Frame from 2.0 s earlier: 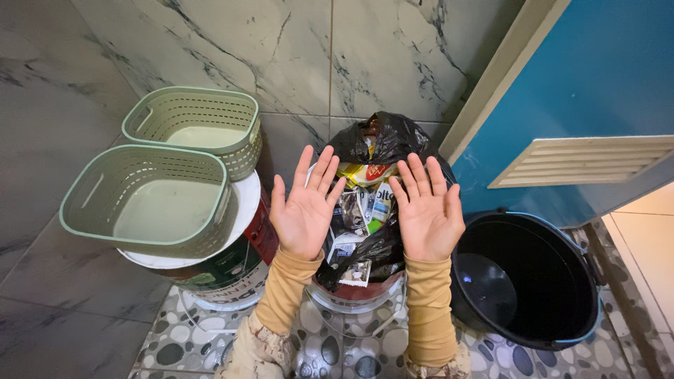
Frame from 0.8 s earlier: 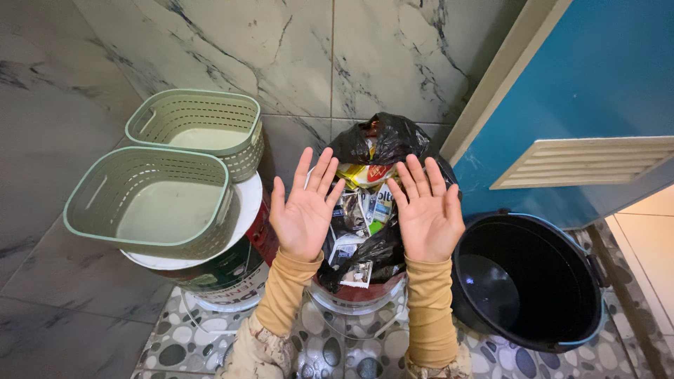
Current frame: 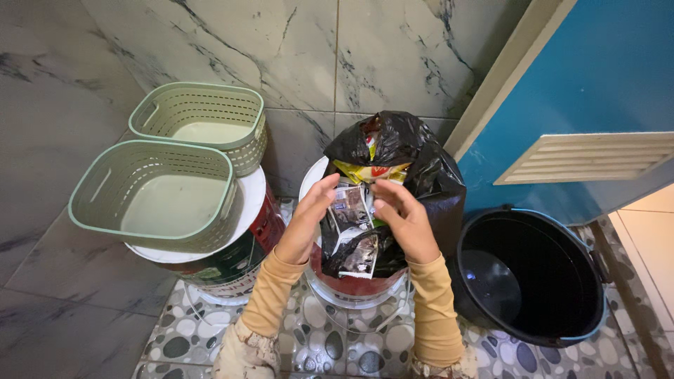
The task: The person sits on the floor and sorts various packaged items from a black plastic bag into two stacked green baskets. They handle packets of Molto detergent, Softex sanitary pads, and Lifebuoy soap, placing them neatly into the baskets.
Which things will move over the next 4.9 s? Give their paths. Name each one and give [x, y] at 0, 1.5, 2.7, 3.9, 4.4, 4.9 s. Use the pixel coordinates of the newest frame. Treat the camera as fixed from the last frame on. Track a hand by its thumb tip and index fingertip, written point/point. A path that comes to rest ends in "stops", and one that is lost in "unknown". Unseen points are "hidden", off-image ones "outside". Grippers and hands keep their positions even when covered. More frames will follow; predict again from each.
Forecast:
strip of white Molto sachets: [352, 221] [366, 198] [372, 160] [383, 116] [369, 120] [342, 152]
left hand: [329, 194]/[338, 178] [344, 202]/[354, 184] [350, 174]/[355, 172] [351, 176]/[358, 177] [325, 152]/[340, 155] [307, 137]/[328, 133]
right hand: [378, 205]/[377, 183] [397, 187]/[383, 162] [385, 156]/[375, 157] [412, 84]/[400, 75] [391, 109]/[379, 100] [353, 148]/[355, 136]

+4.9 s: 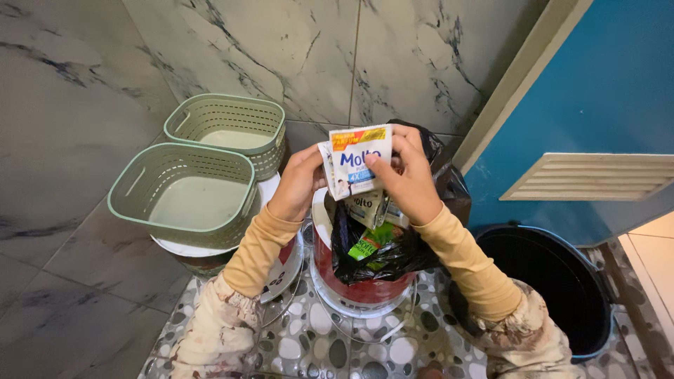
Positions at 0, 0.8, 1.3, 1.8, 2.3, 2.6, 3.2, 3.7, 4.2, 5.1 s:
strip of white Molto sachets: [358, 163] [363, 158] [345, 159] [332, 153] [348, 164] [362, 180] [360, 178] [350, 164] [333, 153] [361, 169]
left hand: [325, 151]/[343, 147] [346, 161]/[359, 154] [330, 155]/[341, 149] [313, 145]/[327, 137] [328, 160]/[340, 152] [345, 171]/[346, 178] [347, 171]/[343, 175] [334, 154]/[332, 158] [314, 135]/[312, 138] [344, 159]/[342, 159]
right hand: [368, 159]/[369, 149] [374, 154]/[382, 148] [359, 198]/[372, 144] [354, 205]/[350, 205] [381, 168]/[370, 167] [388, 157]/[375, 154] [390, 156]/[375, 152] [394, 173]/[367, 148] [352, 217]/[339, 197] [390, 163]/[381, 159]

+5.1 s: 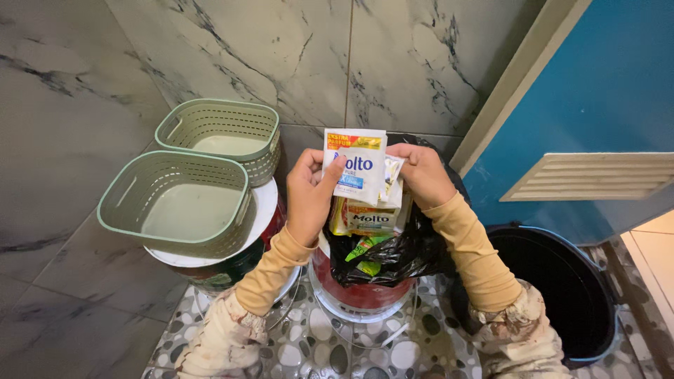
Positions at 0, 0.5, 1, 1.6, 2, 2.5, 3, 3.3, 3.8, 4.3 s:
strip of white Molto sachets: [358, 171] [366, 182] [361, 177] [366, 173] [360, 175] [327, 152] [336, 153] [352, 168] [351, 160] [336, 165]
left hand: [340, 161]/[338, 161] [357, 173]/[345, 170] [353, 168]/[342, 169] [359, 169]/[339, 143] [369, 179]/[344, 151] [330, 148]/[312, 134] [334, 151]/[329, 140] [349, 164]/[343, 158] [348, 164]/[328, 150] [322, 172]/[302, 142]
right hand: [387, 164]/[378, 160] [392, 156]/[378, 148] [401, 145]/[374, 139] [374, 167]/[388, 128] [381, 156]/[380, 133] [368, 198]/[357, 183] [379, 175]/[368, 171] [389, 156]/[378, 146] [358, 174]/[374, 130] [345, 171]/[370, 134]

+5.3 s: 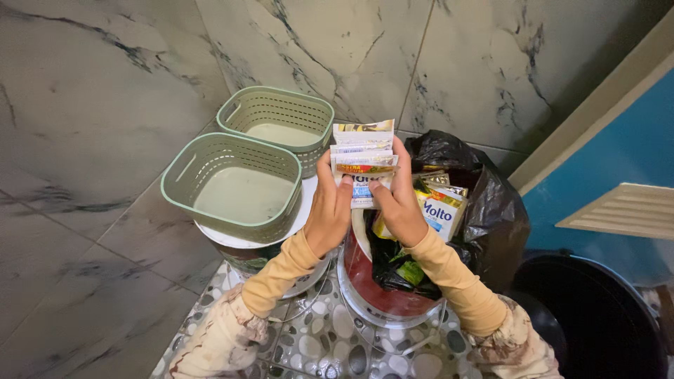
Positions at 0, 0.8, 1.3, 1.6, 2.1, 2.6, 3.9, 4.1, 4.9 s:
strip of white Molto sachets: [363, 168] [316, 154] [277, 146] [250, 152] [253, 167] [266, 189] [262, 185] stops
left hand: [346, 179]/[336, 147] [301, 170]/[287, 145] [262, 161]/[249, 136] [236, 160]/[232, 137] [243, 171]/[240, 155] [257, 178]/[252, 166] [260, 200]/[249, 156] [265, 200]/[254, 161] [261, 202]/[248, 148]
right hand: [374, 186]/[391, 135] [329, 172]/[334, 121] [292, 159]/[291, 115] [257, 166]/[263, 123] [259, 177]/[263, 126] [266, 180]/[263, 162] [274, 165]/[269, 164] [275, 165]/[267, 164] [277, 169]/[263, 162]

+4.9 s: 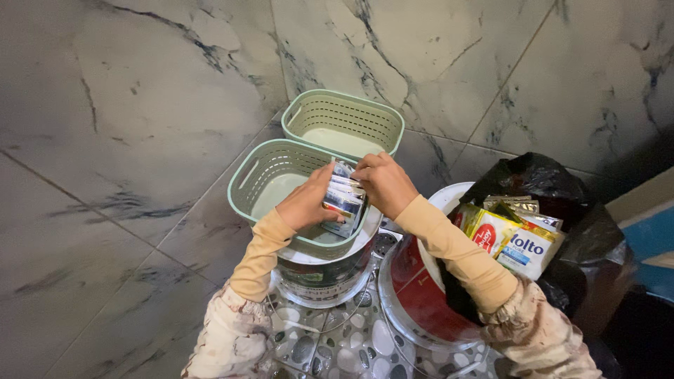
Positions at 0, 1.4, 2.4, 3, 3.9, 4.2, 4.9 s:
strip of white Molto sachets: [344, 201] [339, 200] [338, 191] [330, 180] [332, 198] [331, 201] [335, 197]
left hand: [341, 219]/[331, 159] [339, 203]/[327, 156] [332, 192]/[326, 145] [328, 202]/[317, 143] [318, 192]/[316, 182] [321, 195]/[314, 180] [339, 181]/[330, 146]
right hand: [365, 187]/[351, 178] [358, 179]/[353, 171] [348, 171]/[345, 163] [345, 166]/[341, 152] [350, 186]/[348, 174] [348, 198]/[346, 185] [363, 181]/[365, 152]

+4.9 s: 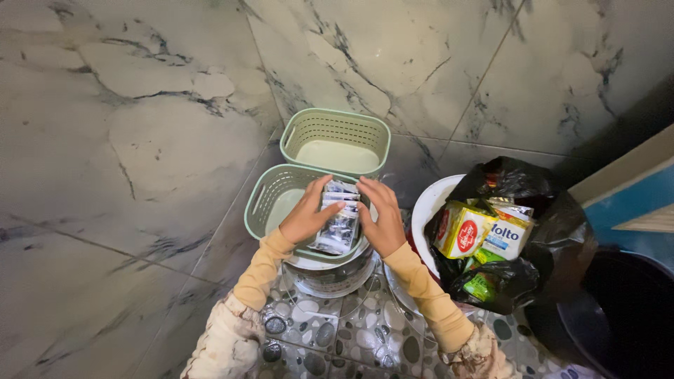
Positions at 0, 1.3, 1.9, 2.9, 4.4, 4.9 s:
strip of white Molto sachets: [338, 218] [416, 237] stops
strip of white Molto sachets: [507, 234] [507, 234] [508, 236] [558, 224] [648, 198] [610, 212]
left hand: [340, 207]/[329, 175] [558, 228]/[558, 211] [518, 239]/[538, 212] [573, 257]/[565, 211] [630, 226]/[618, 201] [592, 227]/[604, 214]
right hand: [360, 207]/[359, 184] [573, 241]/[579, 223] [535, 244]/[555, 227] [631, 236]/[630, 233] outside outside

